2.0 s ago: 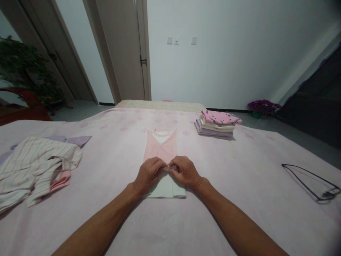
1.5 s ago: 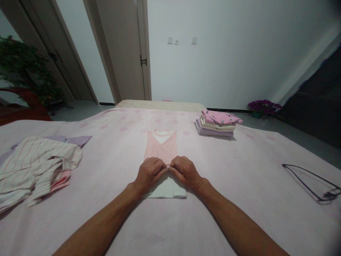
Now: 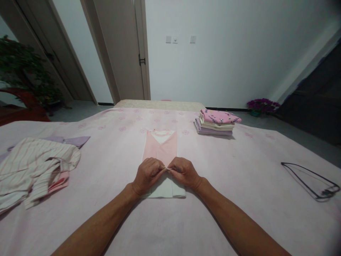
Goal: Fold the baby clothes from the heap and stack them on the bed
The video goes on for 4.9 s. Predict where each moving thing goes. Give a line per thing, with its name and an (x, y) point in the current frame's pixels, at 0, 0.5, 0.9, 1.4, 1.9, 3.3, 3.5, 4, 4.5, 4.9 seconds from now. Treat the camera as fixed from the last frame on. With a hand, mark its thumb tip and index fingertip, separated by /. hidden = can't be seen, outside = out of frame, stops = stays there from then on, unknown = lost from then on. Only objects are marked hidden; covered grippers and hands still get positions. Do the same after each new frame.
left hand: (166, 169)/(164, 172) (167, 171)/(166, 170) (166, 176)/(165, 179) (168, 180)/(164, 184) (168, 180)/(165, 183) (152, 161)/(151, 171) (155, 166)/(152, 175) (164, 173)/(167, 163) (164, 174)/(164, 167) (161, 147)/(161, 148)
right hand: (169, 170)/(170, 171) (168, 173)/(169, 173) (170, 163)/(168, 166) (166, 164)/(166, 165) (167, 164)/(167, 161) (166, 182)/(163, 183) (166, 183)/(161, 184) (174, 155)/(171, 147) (166, 142)/(170, 135) (168, 140)/(169, 135)

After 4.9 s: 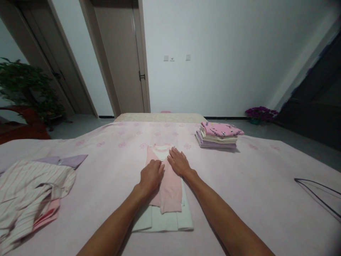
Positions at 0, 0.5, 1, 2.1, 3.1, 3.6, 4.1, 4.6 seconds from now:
left hand: (162, 166)/(162, 167) (161, 163)/(158, 167) (166, 172)/(168, 163) (163, 203)/(164, 178) (136, 201)/(143, 202) (148, 210)/(159, 210) (149, 211)/(158, 210) (151, 213)/(160, 208)
right hand: (169, 157)/(170, 151) (169, 156)/(171, 149) (170, 156)/(172, 148) (169, 193)/(166, 176) (186, 197)/(178, 198) (162, 173)/(155, 172) (160, 170)/(158, 171) (164, 165)/(161, 164)

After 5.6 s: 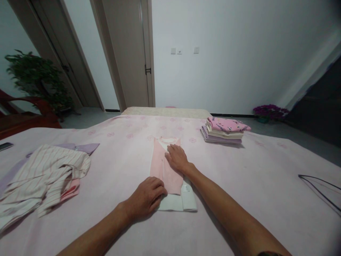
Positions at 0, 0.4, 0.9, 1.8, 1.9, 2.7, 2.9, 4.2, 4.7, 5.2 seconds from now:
white and pink baby top: (169, 171) (168, 171) (168, 171) (168, 171) (168, 171) (168, 171) (168, 171) (168, 159) stops
left hand: (161, 197)/(167, 197) (165, 176)/(170, 177) (175, 171)/(173, 157) (157, 190)/(163, 176) (151, 186)/(158, 178) (148, 183)/(154, 182) (148, 185)/(155, 181) (156, 159)/(153, 166) (152, 159)/(152, 160) (151, 161)/(154, 158)
right hand: (167, 154)/(168, 148) (173, 150)/(172, 145) (174, 149)/(176, 142) (182, 176)/(177, 165) (187, 177)/(180, 171) (189, 182)/(179, 177) (187, 184)/(178, 178) (184, 163)/(181, 161) (187, 159)/(183, 154) (187, 160)/(184, 154)

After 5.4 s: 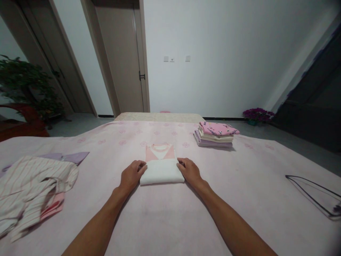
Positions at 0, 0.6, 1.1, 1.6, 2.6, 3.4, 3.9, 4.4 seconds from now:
white and pink baby top: (161, 166) (161, 165) (161, 165) (162, 163) (155, 165) (155, 162) (156, 162) (160, 158)
left hand: (145, 166)/(145, 166) (143, 169)/(146, 165) (141, 186)/(149, 169) (145, 171)/(149, 166) (138, 168)/(140, 168) (141, 164)/(138, 158) (142, 164)/(138, 164) (142, 162)/(144, 158)
right hand: (179, 164)/(177, 160) (180, 161)/(178, 160) (182, 172)/(175, 164) (180, 182)/(176, 162) (173, 164)/(169, 160) (171, 161)/(170, 155) (170, 161)/(172, 161) (177, 160)/(176, 156)

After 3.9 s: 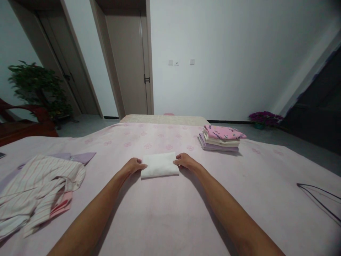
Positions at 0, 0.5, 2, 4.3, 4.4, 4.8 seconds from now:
white and pink baby top: (160, 165) (165, 160) (172, 174) (226, 128) stops
left hand: (147, 166)/(143, 167) (147, 165)/(148, 160) (169, 192)/(171, 193) (156, 173)/(158, 175) stops
right hand: (175, 164)/(176, 164) (182, 163)/(181, 159) (176, 176)/(175, 178) (228, 131)/(224, 131) (228, 132)/(224, 134) (220, 123)/(221, 122)

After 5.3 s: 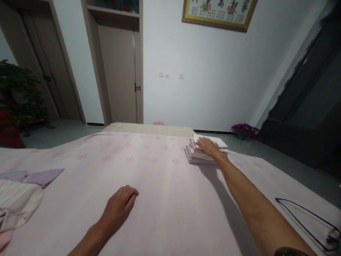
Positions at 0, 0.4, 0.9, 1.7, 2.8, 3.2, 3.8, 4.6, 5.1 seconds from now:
striped cream baby garment: (16, 201) (16, 201) (16, 201) (47, 193) (147, 190) (162, 188) (163, 189) (159, 203) (160, 183)
left hand: (134, 195)/(138, 197) (132, 195)/(136, 196) (59, 188)/(62, 178) (79, 178)/(82, 168) (122, 192)/(124, 193) (112, 189)/(113, 189) (117, 189)/(118, 187) (120, 186)/(122, 175) (114, 170)/(114, 168)
right hand: (198, 141)/(199, 139) (176, 181)/(175, 173) (175, 190)/(174, 181) (176, 190)/(174, 181) (175, 187)/(174, 188) (205, 175)/(200, 173) (200, 179)/(198, 176) (197, 193)/(193, 176) (206, 178)/(200, 167)

